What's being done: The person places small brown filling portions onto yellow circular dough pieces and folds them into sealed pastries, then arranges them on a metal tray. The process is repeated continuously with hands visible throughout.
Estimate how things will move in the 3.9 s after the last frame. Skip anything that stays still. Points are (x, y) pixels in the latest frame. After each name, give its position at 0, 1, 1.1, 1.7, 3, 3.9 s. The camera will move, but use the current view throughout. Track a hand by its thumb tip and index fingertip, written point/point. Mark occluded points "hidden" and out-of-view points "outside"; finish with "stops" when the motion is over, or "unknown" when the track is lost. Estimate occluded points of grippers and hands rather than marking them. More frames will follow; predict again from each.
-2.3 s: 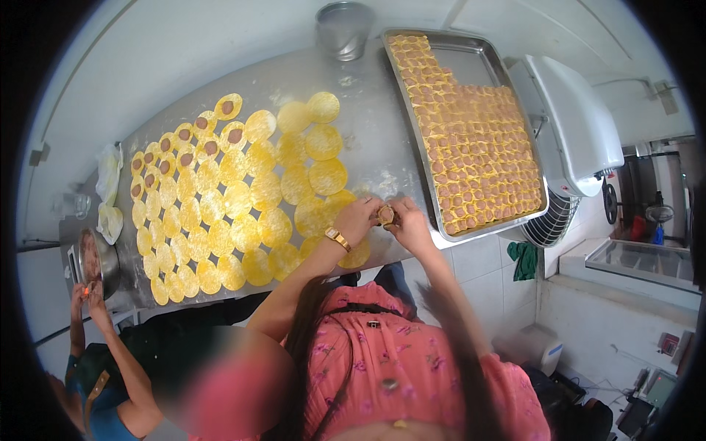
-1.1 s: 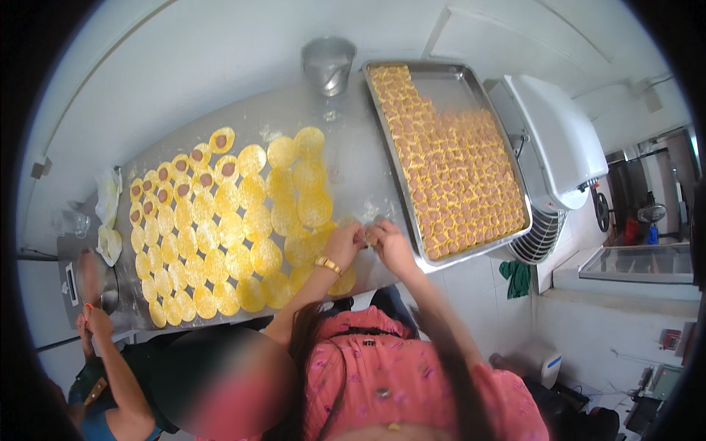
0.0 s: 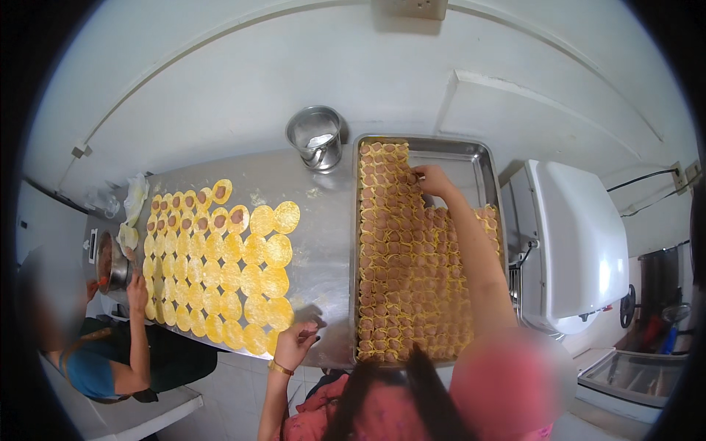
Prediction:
yellow dough round with brown filling: (222, 191) (222, 191) (222, 191) (245, 203) (325, 327) (324, 336)
left hand: (313, 339)/(313, 327) (223, 202)/(221, 204) (224, 202)/(221, 203) (234, 207)/(238, 206) (315, 331)/(315, 322) (322, 342)/(323, 329)
right hand: (420, 183)/(411, 175) (422, 243)/(413, 230) (412, 254)/(401, 241) (299, 278)/(299, 266) (330, 339)/(337, 329) (332, 344)/(331, 332)

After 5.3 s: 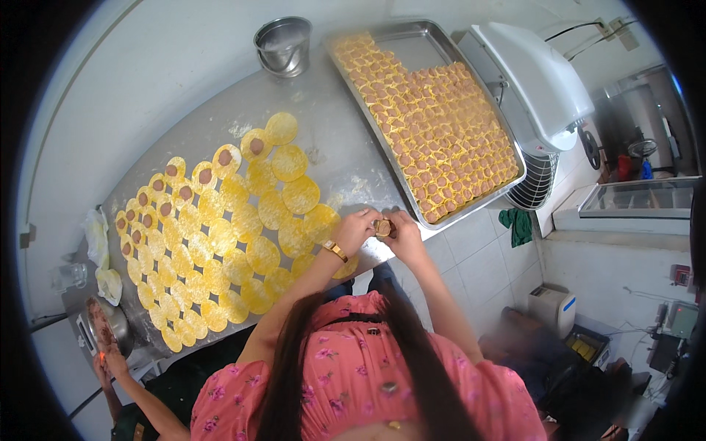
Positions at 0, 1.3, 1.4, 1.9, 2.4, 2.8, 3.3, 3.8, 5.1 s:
yellow dough round with brown filling: (382, 227) (402, 50) (389, 48) (371, 56) (382, 48) hidden hidden hidden hidden
yellow dough round with brown filling: (174, 170) (174, 170) (174, 170) (174, 170) (174, 170) (174, 170) (182, 168) (182, 150) (364, 219)
left hand: (375, 229)/(376, 216) (354, 236)/(347, 226) (357, 246)/(351, 237) (370, 240)/(361, 232) (358, 248)/(350, 238) (281, 238)/(274, 232) (244, 328)/(238, 325) (224, 264)/(216, 254) (352, 229)/(350, 215)
right hand: (386, 233)/(385, 216) (402, 58)/(396, 47) (390, 53)/(384, 45) (379, 56)/(367, 55) (383, 45)/(378, 44) (249, 115)/(241, 111) (188, 153)/(187, 149) (202, 129)/(198, 133) (381, 220)/(372, 209)

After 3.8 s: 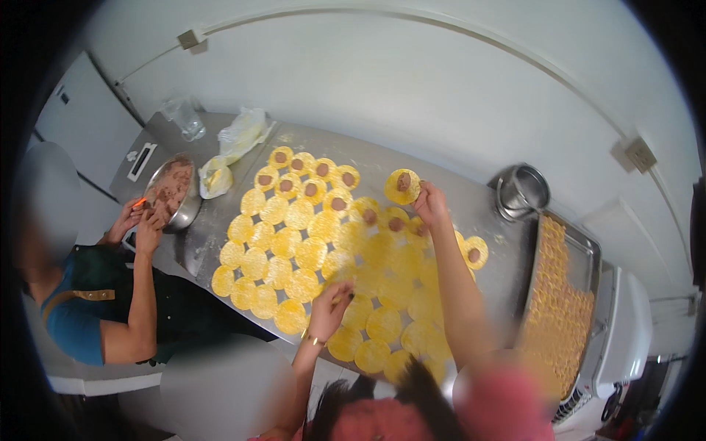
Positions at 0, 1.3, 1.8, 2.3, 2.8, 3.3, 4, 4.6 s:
yellow dough round with brown filling: (403, 185) (469, 361) (479, 360) (481, 360) (469, 366) (473, 367) stops
left hand: (349, 298)/(349, 284) (447, 357)/(455, 346) (460, 356)/(462, 350) (463, 358)/(467, 351) (453, 365)/(457, 358) (461, 367)/(458, 357) (463, 366)/(463, 355) (463, 364)/(467, 354)
right hand: (422, 184)/(416, 183) (471, 367)/(475, 356) (479, 362)/(482, 354) (479, 362)/(484, 350) (470, 364)/(472, 354) (474, 368)/(474, 359) stops

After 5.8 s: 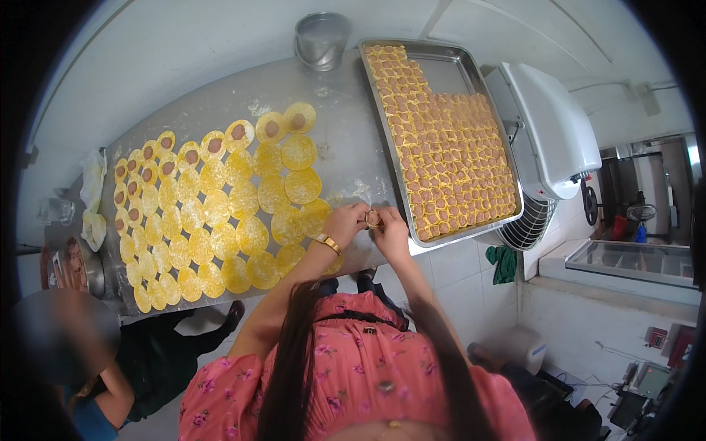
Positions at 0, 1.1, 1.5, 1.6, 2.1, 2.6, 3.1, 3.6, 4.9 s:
yellow dough round with brown filling: (373, 218) (423, 60) (400, 61) (401, 61) (402, 63) hidden hidden hidden hidden
yellow dough round with brown filling: (167, 141) (167, 141) (167, 141) (167, 141) (167, 141) (167, 141) (167, 141) (180, 136) (375, 242)
left hand: (368, 224)/(364, 213) (334, 243)/(328, 230) (339, 255)/(333, 241) (343, 251)/(337, 237) (342, 255)/(337, 241) (328, 252)/(323, 242) (160, 164)/(156, 167) (171, 144)/(166, 142) (361, 239)/(367, 230)
right hand: (379, 224)/(376, 207) (426, 63)/(422, 53) (409, 64)/(398, 58) (410, 65)/(398, 58) (411, 67)/(398, 56) (410, 60)/(403, 51) (440, 69)/(434, 53) (415, 159)/(399, 140) (390, 249)/(387, 243)

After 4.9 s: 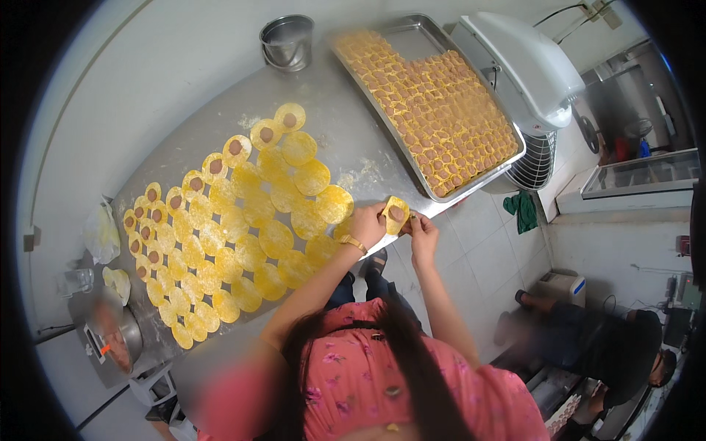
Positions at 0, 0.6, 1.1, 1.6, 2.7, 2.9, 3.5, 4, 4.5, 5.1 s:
left hand: (381, 215)/(385, 205) (382, 217)/(385, 207) (386, 213)/(382, 201) (383, 213)/(383, 211) (388, 223)/(385, 220) (385, 225)/(382, 220) (389, 229)/(387, 216) (390, 229)/(388, 214) (392, 228)/(387, 216) (395, 224)/(388, 216)

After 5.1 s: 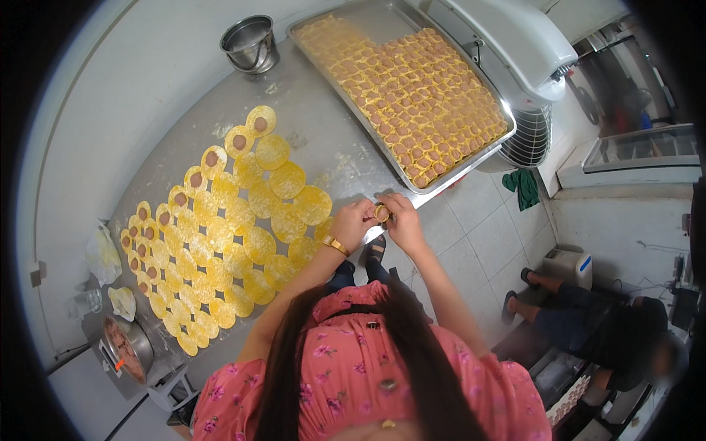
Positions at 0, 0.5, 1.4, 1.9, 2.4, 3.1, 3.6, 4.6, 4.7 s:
yellow dough round with brown filling: (382, 213) (383, 209) (381, 206) (380, 204) (380, 204) (384, 82) (347, 24) (337, 29) (338, 30)
left hand: (379, 218)/(371, 210) (377, 215)/(377, 202) (375, 211)/(372, 201) (376, 207)/(372, 199) (373, 208)/(370, 199) (308, 195)/(304, 187) (317, 254)/(311, 250) (337, 234)/(329, 229) (337, 236)/(329, 231)
right hand: (390, 216)/(381, 199) (391, 222)/(387, 199) (388, 210)/(384, 195) (386, 205)/(381, 193) (385, 207)/(382, 193) (387, 91)/(384, 78) (348, 22)/(350, 19) (343, 29)/(337, 23) (345, 31)/(337, 24)

